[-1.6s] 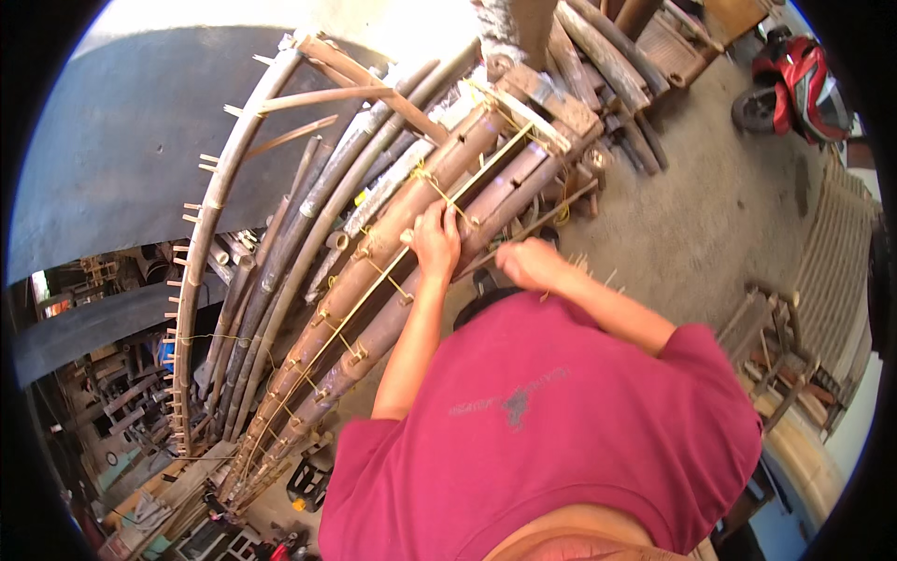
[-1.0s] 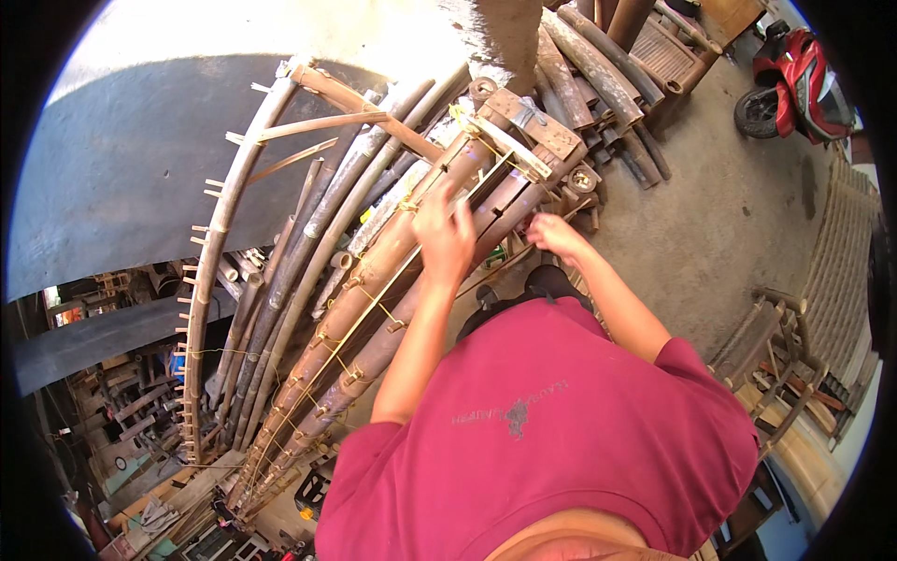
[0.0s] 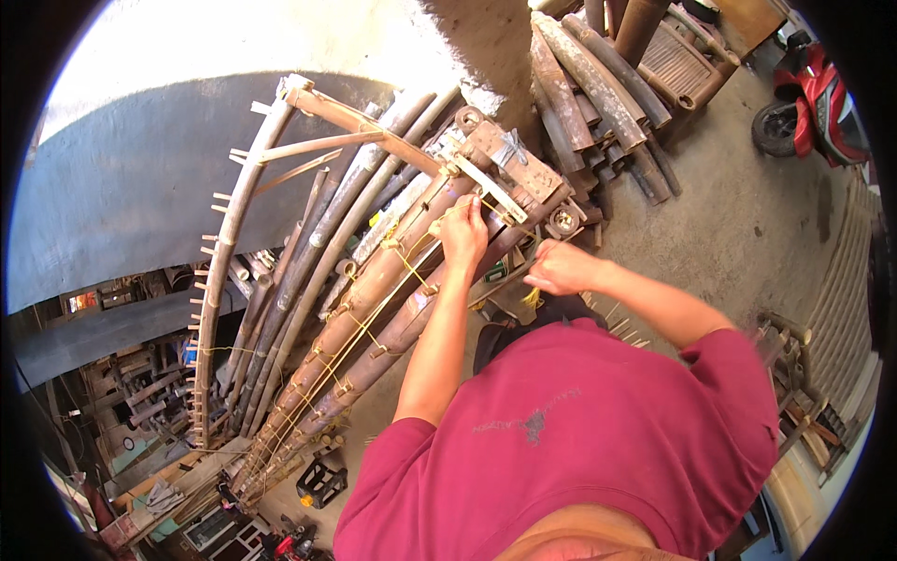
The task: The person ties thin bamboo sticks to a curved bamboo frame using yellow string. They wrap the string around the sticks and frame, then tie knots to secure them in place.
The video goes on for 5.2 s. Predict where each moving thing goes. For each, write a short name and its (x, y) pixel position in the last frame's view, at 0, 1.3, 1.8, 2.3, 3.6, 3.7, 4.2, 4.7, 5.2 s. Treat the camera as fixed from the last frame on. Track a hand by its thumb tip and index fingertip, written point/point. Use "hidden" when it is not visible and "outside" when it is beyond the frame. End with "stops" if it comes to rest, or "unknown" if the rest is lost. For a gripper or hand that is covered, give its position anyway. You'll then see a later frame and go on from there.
yellow string: (530, 292) (407, 264) stops
yellow string: (409, 266) (301, 315) (377, 379) (388, 356) (350, 346) (350, 346) hidden hidden hidden
yellow string: hidden (325, 377) hidden hidden (342, 425) (344, 425) (358, 435) (360, 416) (360, 416)
left hand: (475, 200)/(475, 201) (368, 314)/(373, 308) (315, 270)/(324, 267) (333, 260)/(338, 260) (295, 329)/(305, 323) (291, 320)/(295, 314) (195, 350)/(188, 344) (321, 389)/(315, 382) (321, 389)/(312, 383)
right hand: (521, 289)/(540, 286) (303, 318)/(321, 315) (384, 405)/(411, 402) (405, 392)/(421, 391) (356, 414)/(370, 412) (351, 417)/(364, 413) (396, 397)/(395, 390) (349, 397)/(342, 397) (333, 401)/(327, 402)

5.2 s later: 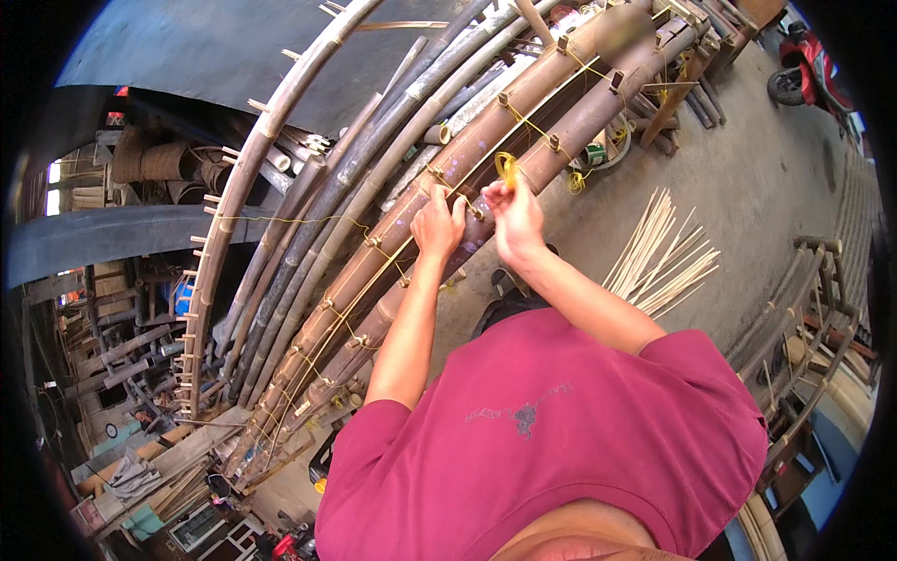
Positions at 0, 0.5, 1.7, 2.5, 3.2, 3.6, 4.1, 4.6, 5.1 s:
yellow string: (505, 168) (394, 201) (316, 274) (419, 285) (292, 351) (313, 347) (358, 331) (353, 308) hidden
yellow string: hidden hidden hidden hidden hidden hidden hidden (329, 353) (304, 318)
left hand: (461, 199)/(444, 193) (455, 191)/(452, 187) (405, 255)/(395, 251) (344, 191)/(351, 191) (356, 298)/(352, 294) (344, 302)/(350, 297) (320, 250)/(322, 248) (329, 346)/(321, 336) (315, 344)/(308, 331)
right hand: (517, 177)/(505, 182) (405, 161)/(429, 160) (341, 287)/(341, 294) (544, 261)/(540, 275) (290, 354)/(298, 350) (330, 371)/(353, 368) (383, 377)/(390, 372) (337, 368)/(339, 361) (271, 367)/(285, 353)

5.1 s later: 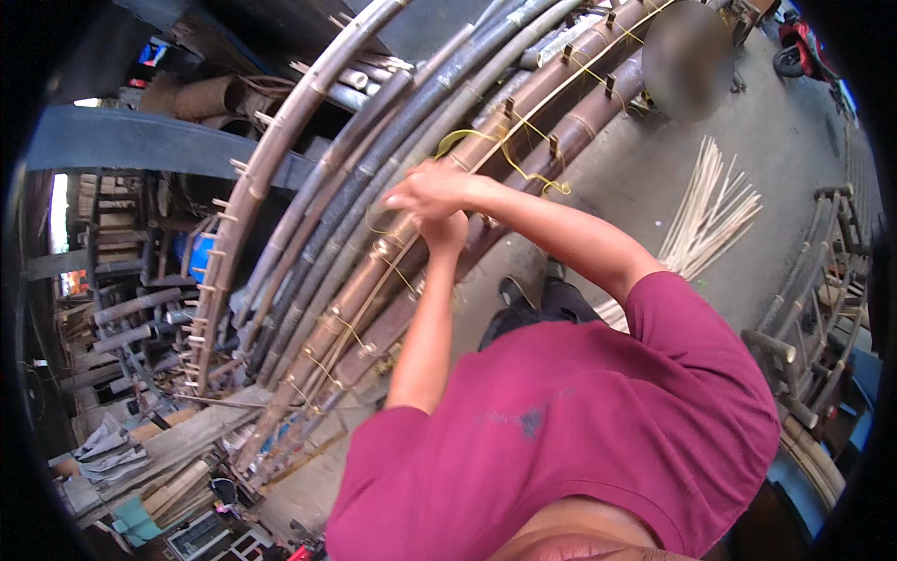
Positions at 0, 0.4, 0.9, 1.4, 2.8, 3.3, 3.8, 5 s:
yellow string: (455, 143) (489, 243) (474, 273) (411, 239) (422, 193) (340, 359) (331, 429) (302, 445)
left hand: (452, 193)/(440, 180) (453, 192)/(454, 194) (409, 138)/(414, 141) (395, 249)/(399, 244) (334, 248)/(338, 233) (344, 363)/(345, 356) (341, 424)/(347, 423) (306, 456)/(307, 451)
right hand: (394, 205)/(407, 201) (492, 269)/(507, 266) (481, 301)/(484, 279) (429, 260)/(430, 242) (471, 224)/(462, 220) (347, 347)/(351, 347) (330, 417)/(331, 410) (314, 427)/(310, 425)

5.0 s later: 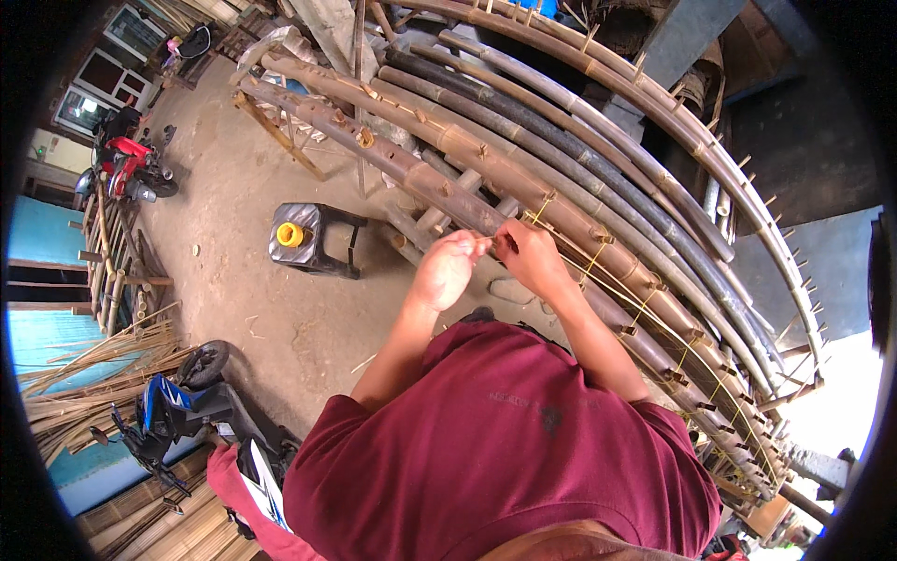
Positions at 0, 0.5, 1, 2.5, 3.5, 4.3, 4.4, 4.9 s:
yellow string: (493, 241) hidden hidden (690, 342) (705, 339) stops
yellow string: hidden hidden hidden (665, 332) (665, 332) (667, 268) (663, 282) (645, 300)
left hand: (465, 243)/(478, 246) (366, 128)/(361, 118) (351, 129)/(349, 123) (681, 337)/(680, 332) (663, 274)/(666, 247) (635, 290)/(627, 288) (635, 290)/(627, 288) (670, 251)/(665, 247)
right hand: (504, 246)/(503, 236) (502, 289)/(500, 278) (547, 333)/(545, 326) (700, 306)/(701, 313) (587, 356)/(588, 344) (664, 282)/(645, 287) (635, 305)/(622, 312) (572, 341)/(573, 347)

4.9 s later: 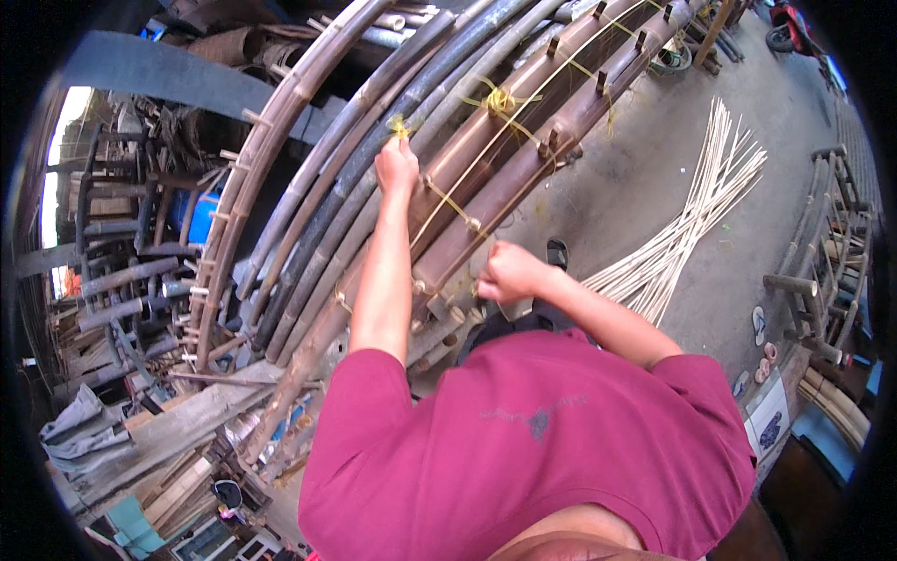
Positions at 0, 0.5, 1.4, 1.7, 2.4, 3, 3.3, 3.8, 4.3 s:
yellow string: (442, 199) (461, 248) (413, 328) (395, 275) (419, 326) (390, 273) stops
yellow string: (356, 314) (356, 314) (356, 314) (356, 314) (356, 314) (362, 313) (266, 299) (371, 352) (370, 304)
left hand: (404, 142)/(402, 143) (412, 261)/(402, 253) (352, 202)/(356, 201) (383, 250)/(382, 251) (405, 262)/(404, 258) (369, 314)/(366, 307) (372, 309)/(367, 297) (345, 296)/(354, 296) (207, 246)/(207, 241)
right hand: (486, 285)/(496, 279) (397, 273)/(397, 278) (441, 336)/(453, 329) (411, 293)/(421, 302) (429, 327)/(449, 327) (398, 312)/(390, 316) (303, 319)/(321, 301) (391, 371)/(410, 368) (471, 304)/(466, 325)

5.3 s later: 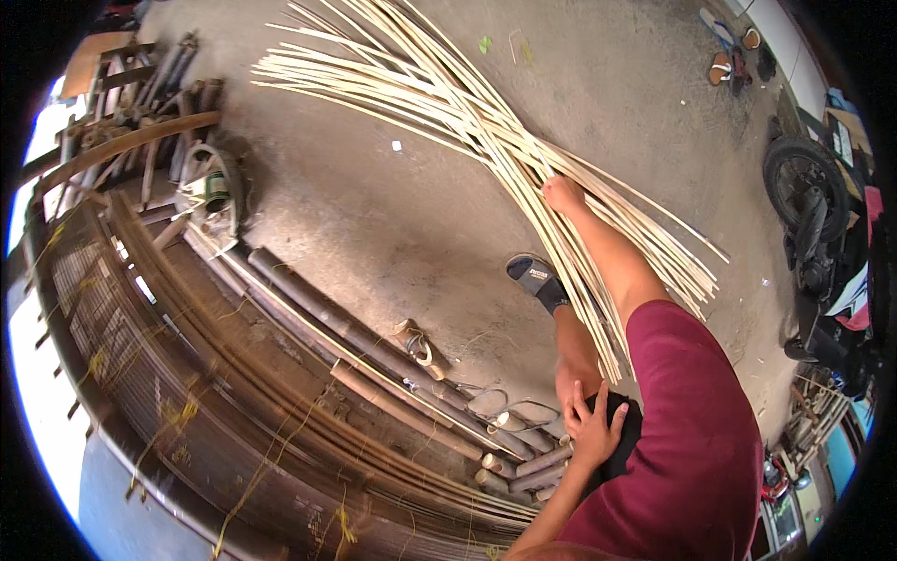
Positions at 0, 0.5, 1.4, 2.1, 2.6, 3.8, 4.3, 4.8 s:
yellow string: hidden hidden hidden hidden hidden (57, 300) (43, 327) (48, 321)
thin bamboo stick: (549, 175) (534, 184) outside (215, 522) (65, 366) (61, 327) (65, 360) (64, 365)
left hand: (624, 408)/(605, 385) (619, 388)/(603, 370) outside outside (57, 358)/(61, 357) (55, 300)/(60, 304) stops
right hand: (539, 192)/(543, 195) (532, 190)/(537, 185) outside (186, 474)/(206, 471) (37, 271)/(46, 276) (40, 262)/(42, 272) (30, 352)/(33, 340) (37, 316)/(41, 311)

